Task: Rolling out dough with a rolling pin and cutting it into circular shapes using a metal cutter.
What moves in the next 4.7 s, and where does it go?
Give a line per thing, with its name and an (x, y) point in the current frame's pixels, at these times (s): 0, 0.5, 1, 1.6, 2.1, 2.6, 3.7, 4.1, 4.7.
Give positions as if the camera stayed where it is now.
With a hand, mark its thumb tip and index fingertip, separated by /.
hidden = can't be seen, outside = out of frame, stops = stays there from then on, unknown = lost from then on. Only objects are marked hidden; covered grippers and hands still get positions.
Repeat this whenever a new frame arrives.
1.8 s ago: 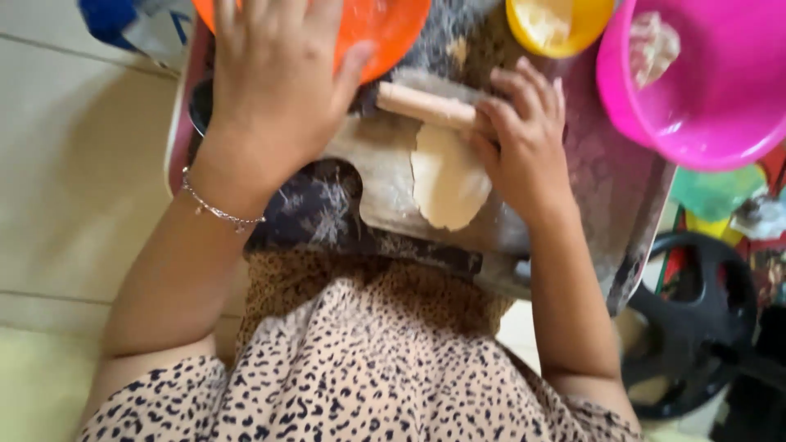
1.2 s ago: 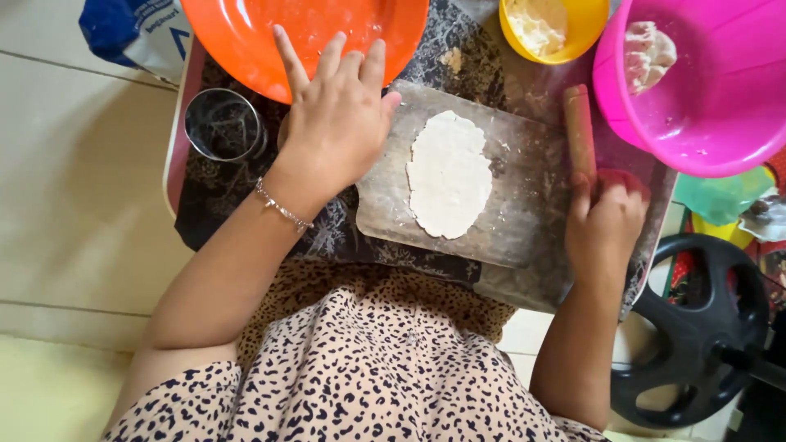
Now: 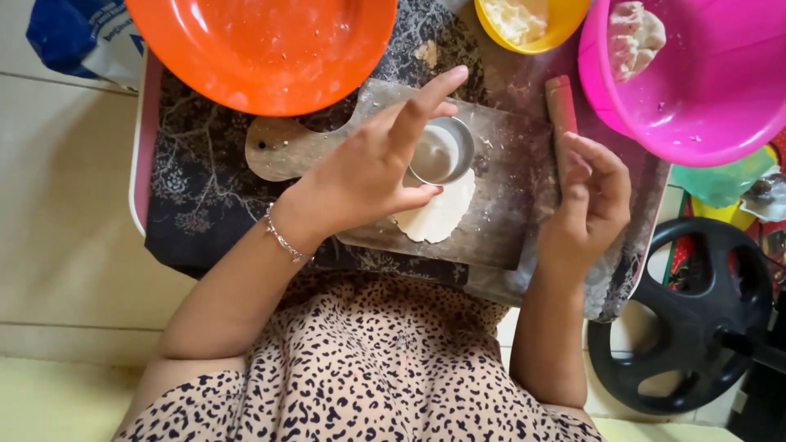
round metal cutter: (440, 150) (445, 140) (449, 146) (443, 147) (425, 146) (433, 149) (469, 122) (530, 182) (440, 219)
left hand: (430, 186)/(447, 75) (433, 175)/(463, 65) (441, 183)/(468, 73) (377, 149)/(382, 108) (374, 178)/(380, 154) (369, 181)/(375, 154) (374, 172)/(382, 147) (430, 133)/(432, 110) (395, 206)/(413, 183)
right hand: (575, 182)/(583, 143) (581, 175)/(588, 142) (581, 177)/(589, 145) (437, 180)/(450, 97) (403, 141)/(394, 130) (413, 144)/(406, 140) (456, 139)/(476, 68) (512, 192)/(540, 140) (416, 241)/(435, 178)

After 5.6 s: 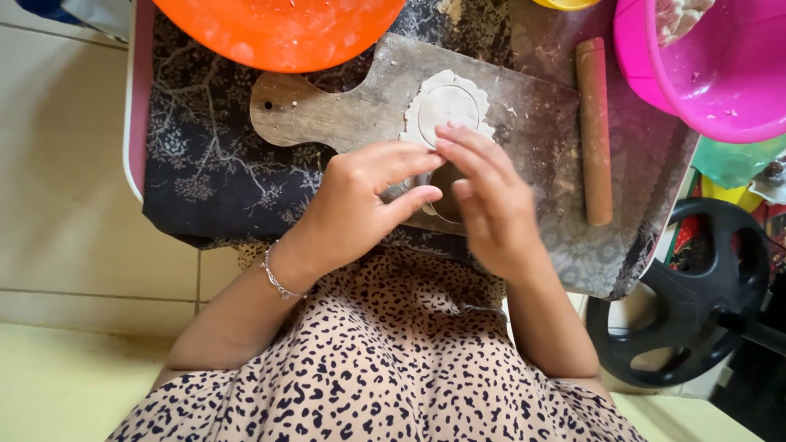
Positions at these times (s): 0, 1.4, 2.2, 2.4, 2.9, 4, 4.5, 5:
round metal cutter: (447, 193) (450, 183) (569, 118) stops
sheet of dough: (442, 141) (442, 141) (442, 141) (486, 139) (484, 133) (427, 115) stops
round dough disc: hidden (450, 181) (450, 181) (450, 181) (450, 186) outside outside outside
left hand: (432, 194)/(440, 156) (385, 171)/(373, 131) (448, 168)/(453, 152) (451, 159)/(458, 149) (455, 153)/(454, 159) (287, 52)/(283, 43) (269, 53)/(265, 45) (273, 55)/(270, 48)
right hand: (456, 182)/(446, 141) (454, 186)/(468, 140) (550, 182)/(578, 156) (514, 190)/(533, 168) (468, 176)/(482, 147) outside outside outside

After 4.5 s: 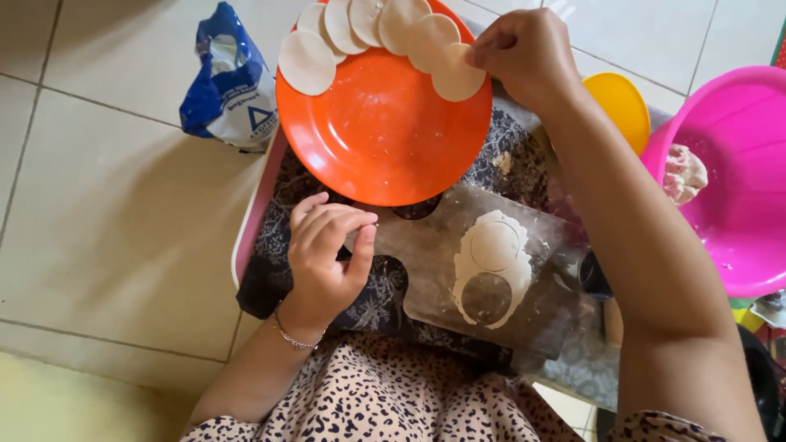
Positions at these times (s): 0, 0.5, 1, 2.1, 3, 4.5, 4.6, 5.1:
round dough disc: (457, 72) (451, 88) stops
round dough disc: (495, 246) (495, 246) (495, 246) (486, 260) (495, 262) (518, 240) (517, 235) (478, 182)
left hand: (373, 227)/(371, 223) (374, 227)/(373, 222) (390, 246)/(392, 236) (379, 248)/(387, 241) (362, 240)/(372, 232) (391, 235)/(388, 214) (400, 242)/(397, 224) (376, 246)/(374, 229)
right hand: (474, 58)/(478, 55) (511, 146)/(509, 141) (499, 268)/(520, 226) (486, 271)/(483, 231) (505, 256)/(505, 248) (542, 244)/(533, 237) (540, 239)/(528, 229) (481, 217)/(472, 163)

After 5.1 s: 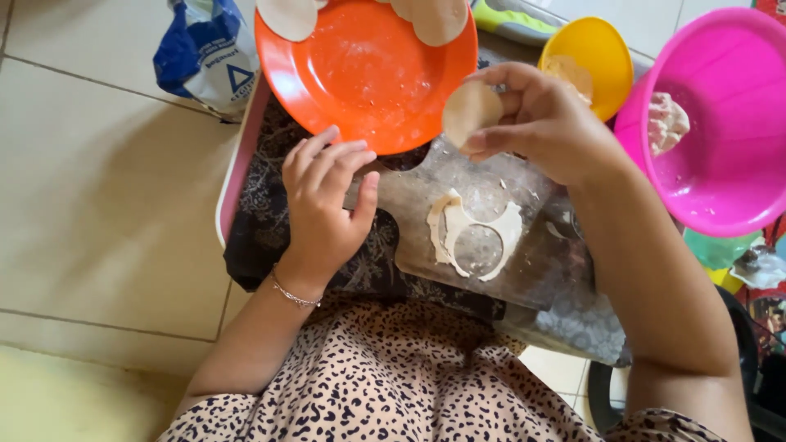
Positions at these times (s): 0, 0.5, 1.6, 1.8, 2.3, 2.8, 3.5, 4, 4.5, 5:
round metal cutter: (598, 213) (598, 213) (598, 213) (598, 213) (598, 213) (598, 213) (598, 213) (598, 213) (598, 213) (624, 211)
sheet of dough: (468, 227) (468, 227) (468, 227) (468, 227) (468, 227) (468, 227) (468, 227) (468, 227) (468, 227) (524, 229)
round dough disc: (472, 115) (460, 194) (447, 189) (437, 180) (367, 28) (332, 5) (336, 10) outside outside outside
left hand: (375, 172)/(372, 154) (451, 193)/(452, 171) (443, 192)/(437, 183) (428, 181)/(425, 166) (354, 142)/(357, 124) (302, 148)/(310, 136) (292, 150)/(307, 140) (302, 149)/(316, 142) (341, 163)/(338, 148) (519, 275)/(523, 206)
right hand: (477, 143)/(467, 89) (488, 208)/(465, 150) (470, 213)/(471, 191) (460, 172)/(463, 153) (379, 9)/outside outside outside outside unknown

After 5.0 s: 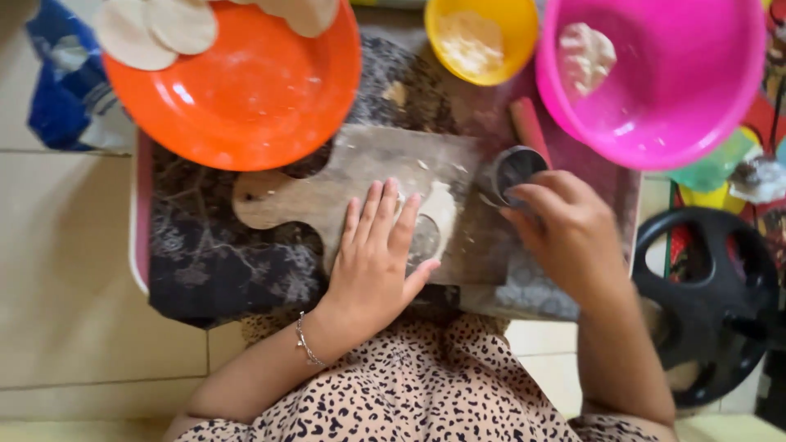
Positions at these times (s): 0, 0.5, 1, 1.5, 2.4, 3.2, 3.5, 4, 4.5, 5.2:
round metal cutter: (515, 177) (617, 204) (537, 174) (397, 74) (398, 82) stops
sheet of dough: (432, 215) (460, 222) (440, 220) stops
small piece of dough: hidden hidden hidden hidden hidden hidden hidden hidden (599, 57) (659, 27)
large lump of dough: (586, 56) (586, 56) (586, 56) (586, 56) (563, 56) (565, 58) (562, 60) (574, 67) (575, 71) (583, 73)
left hand: (436, 263)/(414, 195) (438, 243)/(468, 204) (381, 200)/(378, 167) (372, 200)/(376, 178) (368, 206)/(371, 183) stops
right hand: (513, 212)/(520, 192) (608, 236)/(620, 223) (530, 197)/(535, 191) (404, 103)/(404, 96) (583, 50)/(588, 59) (583, 52)/(586, 48) (598, 51)/(573, 29) (594, 45)/(593, 33) (596, 83)/(598, 44) (646, 37)/(675, 1)

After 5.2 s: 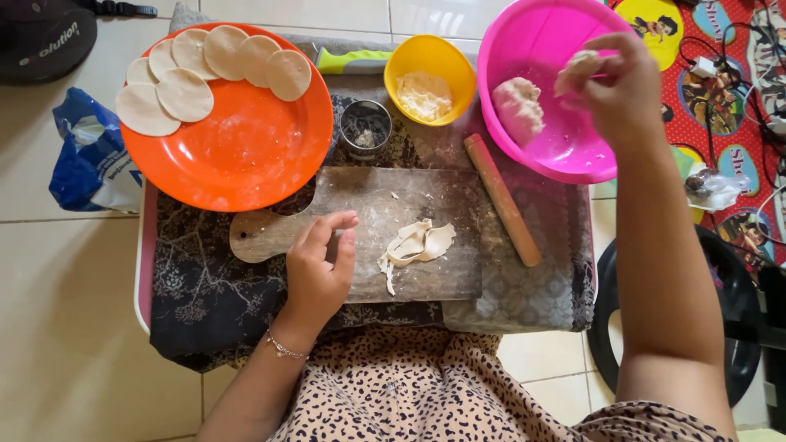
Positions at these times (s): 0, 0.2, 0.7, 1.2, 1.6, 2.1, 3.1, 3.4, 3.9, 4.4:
sheet of dough: (418, 244) (418, 244) (407, 246) (409, 241) (423, 238) (410, 235) (405, 242) (404, 230) (403, 209) (483, 173)
small piece of dough: (577, 72) (524, 127) (418, 242) (416, 246) (429, 245) (411, 240) (403, 244) (421, 228) (451, 201) (481, 175)
left hand: (350, 235)/(351, 215) (351, 233)/(352, 213) (353, 228)/(357, 214) (403, 264)/(395, 220) (416, 272)/(413, 238) (401, 265)/(393, 244) (363, 254)/(342, 223) (349, 250)/(334, 224) (352, 250)/(332, 220) (349, 248)/(331, 218)
right hand: (569, 81)/(585, 52) (524, 141)/(535, 116) (425, 247)/(410, 224) (419, 271)/(412, 230) (442, 258)/(448, 227) (431, 237)/(431, 219) (392, 254)/(389, 237) (409, 229)/(405, 228) (389, 215)/(382, 193) (493, 141)/(472, 145)

